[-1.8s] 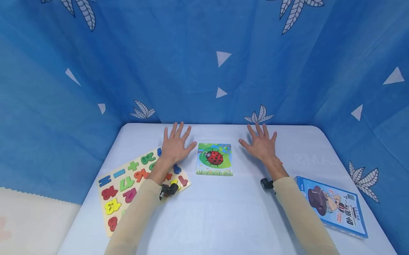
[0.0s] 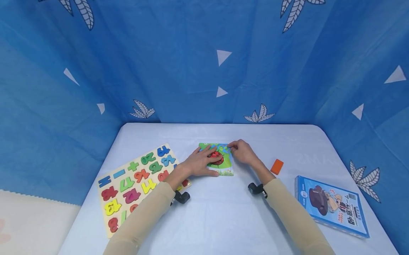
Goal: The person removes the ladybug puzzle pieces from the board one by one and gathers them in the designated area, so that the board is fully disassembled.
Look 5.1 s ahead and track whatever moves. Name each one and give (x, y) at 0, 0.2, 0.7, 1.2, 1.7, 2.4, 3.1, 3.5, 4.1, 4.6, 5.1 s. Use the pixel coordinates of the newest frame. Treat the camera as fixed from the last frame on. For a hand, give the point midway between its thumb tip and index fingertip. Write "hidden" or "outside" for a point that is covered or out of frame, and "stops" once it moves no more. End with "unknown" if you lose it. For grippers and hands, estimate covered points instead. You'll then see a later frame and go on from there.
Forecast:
blue and green corner jigsaw piece: (226, 149) (226, 149) (225, 149) (224, 149) (228, 147) (254, 148) (260, 147) stops
right hand: (230, 148) (230, 149) (229, 146) (228, 147) (231, 144) (257, 144) (263, 144) stops

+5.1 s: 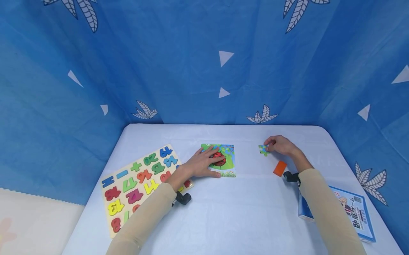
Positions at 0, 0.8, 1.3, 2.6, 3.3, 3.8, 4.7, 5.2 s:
right hand: (267, 148) (264, 142) (241, 145) (223, 149) (222, 147) (221, 147) (220, 147) (229, 141)

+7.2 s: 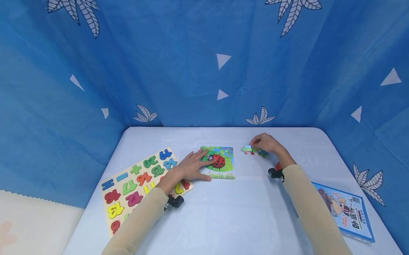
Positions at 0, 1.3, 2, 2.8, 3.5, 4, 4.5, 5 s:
right hand: (251, 147) (253, 146) (253, 146) (240, 142) (218, 153) (211, 156) stops

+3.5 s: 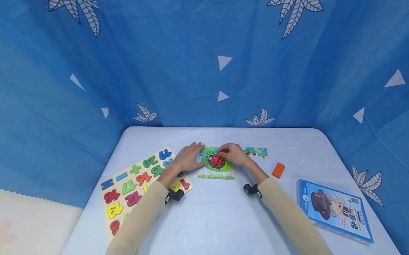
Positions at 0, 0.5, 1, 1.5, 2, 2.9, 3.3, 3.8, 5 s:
green corner jigsaw piece with ladybug eyes: (206, 152) (206, 152) (206, 152) (206, 151) (206, 152) (206, 152) (208, 149) (226, 145) (239, 151)
right hand: (218, 154) (211, 157) (210, 157) (210, 157) (210, 156) (208, 148) (211, 145) (226, 139) (239, 147)

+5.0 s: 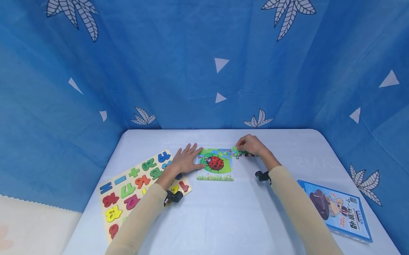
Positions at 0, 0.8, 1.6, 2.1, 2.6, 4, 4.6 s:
right hand: (238, 149) (238, 149) (238, 149) (237, 147) (229, 155) (224, 163) (225, 161)

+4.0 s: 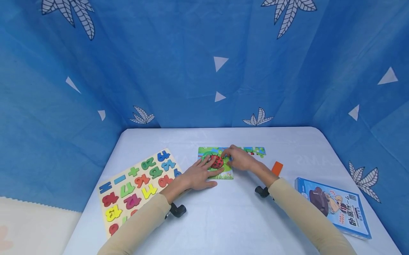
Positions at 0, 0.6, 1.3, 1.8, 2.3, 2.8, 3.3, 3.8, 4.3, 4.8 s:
green jigsaw piece with red spotted shell: (225, 162) (225, 162) (247, 154) (259, 160) (262, 160) stops
right hand: (224, 162) (225, 160) (249, 152) (262, 158) (265, 159) (267, 159) (267, 160) (266, 161) (266, 161) (261, 156)

